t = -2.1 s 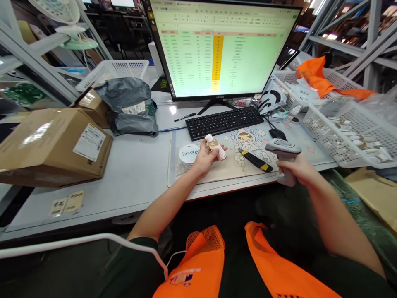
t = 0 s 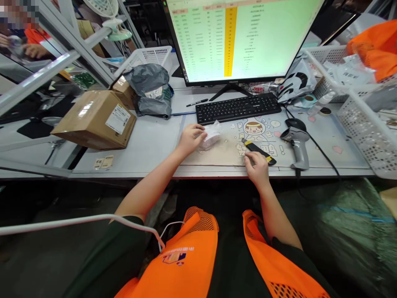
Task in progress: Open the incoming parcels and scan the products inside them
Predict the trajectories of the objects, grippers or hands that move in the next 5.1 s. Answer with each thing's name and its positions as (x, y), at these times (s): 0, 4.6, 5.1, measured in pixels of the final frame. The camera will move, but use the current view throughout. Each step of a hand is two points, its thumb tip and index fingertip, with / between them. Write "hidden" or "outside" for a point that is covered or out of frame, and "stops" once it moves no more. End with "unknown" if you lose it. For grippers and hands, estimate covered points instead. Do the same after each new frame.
gray handheld barcode scanner: (298, 145) (309, 148) (252, 164)
round white tin with teal label: (208, 136) (196, 153) (210, 153)
left hand: (206, 132)/(205, 135) (202, 155)/(194, 141) (215, 157)/(214, 141)
right hand: (246, 158)/(244, 156) (296, 148)/(303, 150) (251, 179)/(242, 162)

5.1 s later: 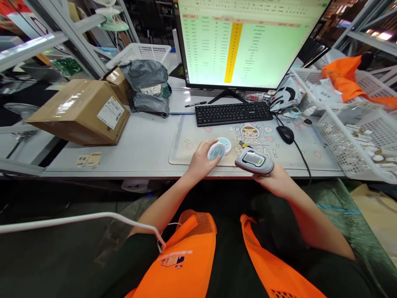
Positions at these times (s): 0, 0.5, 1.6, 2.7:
gray handheld barcode scanner: (255, 163) (260, 152) (248, 143) (306, 147)
round white tin with teal label: (216, 151) (209, 148) (214, 147) (233, 151)
left hand: (218, 157)/(218, 141) (212, 151)/(202, 135) (216, 146)/(214, 140) (221, 145)/(237, 142)
right hand: (253, 177)/(244, 161) (256, 164)/(258, 163) (248, 155)/(248, 153) (276, 159)/(276, 153)

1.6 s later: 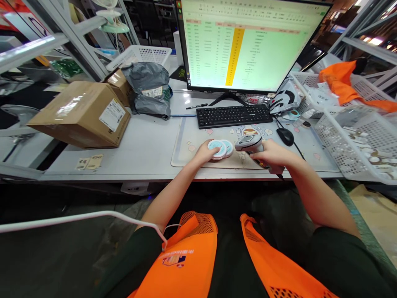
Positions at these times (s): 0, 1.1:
gray handheld barcode scanner: (251, 146) (307, 150)
round white tin with teal label: (216, 149) (236, 154)
left hand: (218, 149)/(216, 142) (226, 148)/(240, 144)
right hand: (250, 158)/(250, 155) (279, 161)/(278, 155)

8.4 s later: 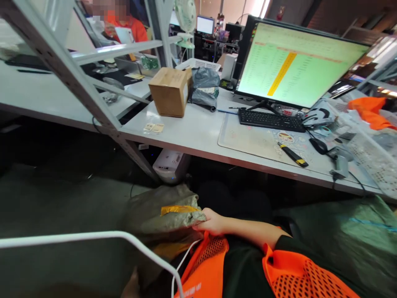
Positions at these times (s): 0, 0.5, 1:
gray-green woven sack with yellow tape: (166, 219) (157, 223) (156, 209)
right hand: (191, 232)/(198, 233) (189, 234)/(197, 234) (198, 193)/(198, 187)

